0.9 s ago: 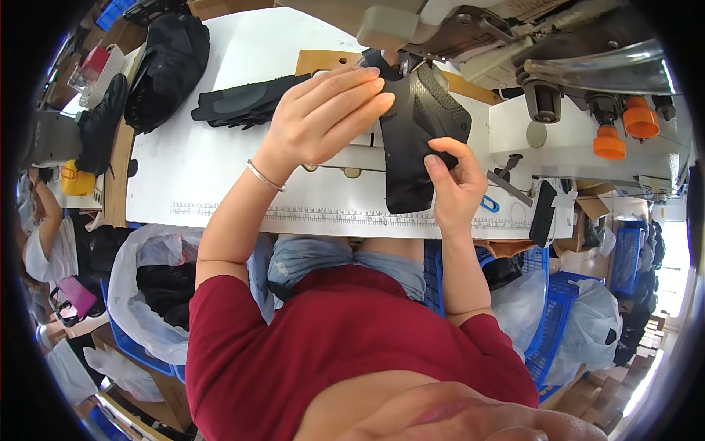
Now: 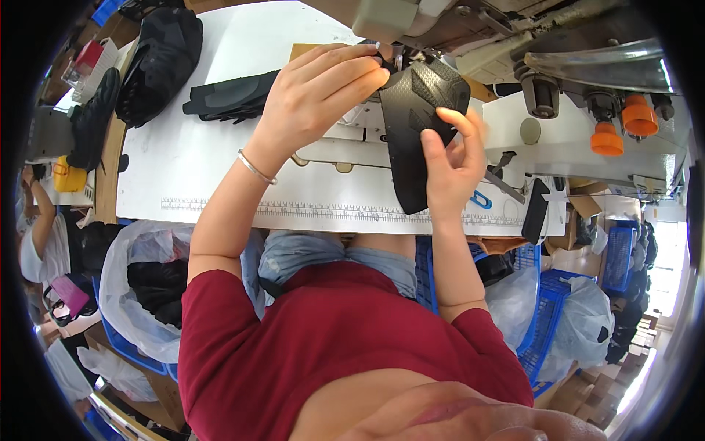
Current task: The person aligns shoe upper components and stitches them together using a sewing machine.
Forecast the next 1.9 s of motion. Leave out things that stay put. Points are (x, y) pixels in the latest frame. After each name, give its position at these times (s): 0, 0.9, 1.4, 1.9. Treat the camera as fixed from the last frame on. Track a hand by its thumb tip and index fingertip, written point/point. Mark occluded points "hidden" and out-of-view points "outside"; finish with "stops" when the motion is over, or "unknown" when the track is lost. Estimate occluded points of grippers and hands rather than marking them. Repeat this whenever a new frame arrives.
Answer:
black shoe upper piece: (424, 116) (424, 101) (430, 105) (456, 111)
left hand: (360, 89)/(375, 72) (367, 88)/(383, 76) (365, 85)/(391, 74) (367, 95)/(361, 80)
right hand: (415, 135)/(436, 113) (439, 115)/(420, 83) (448, 100)/(425, 67) (474, 95)/(453, 64)

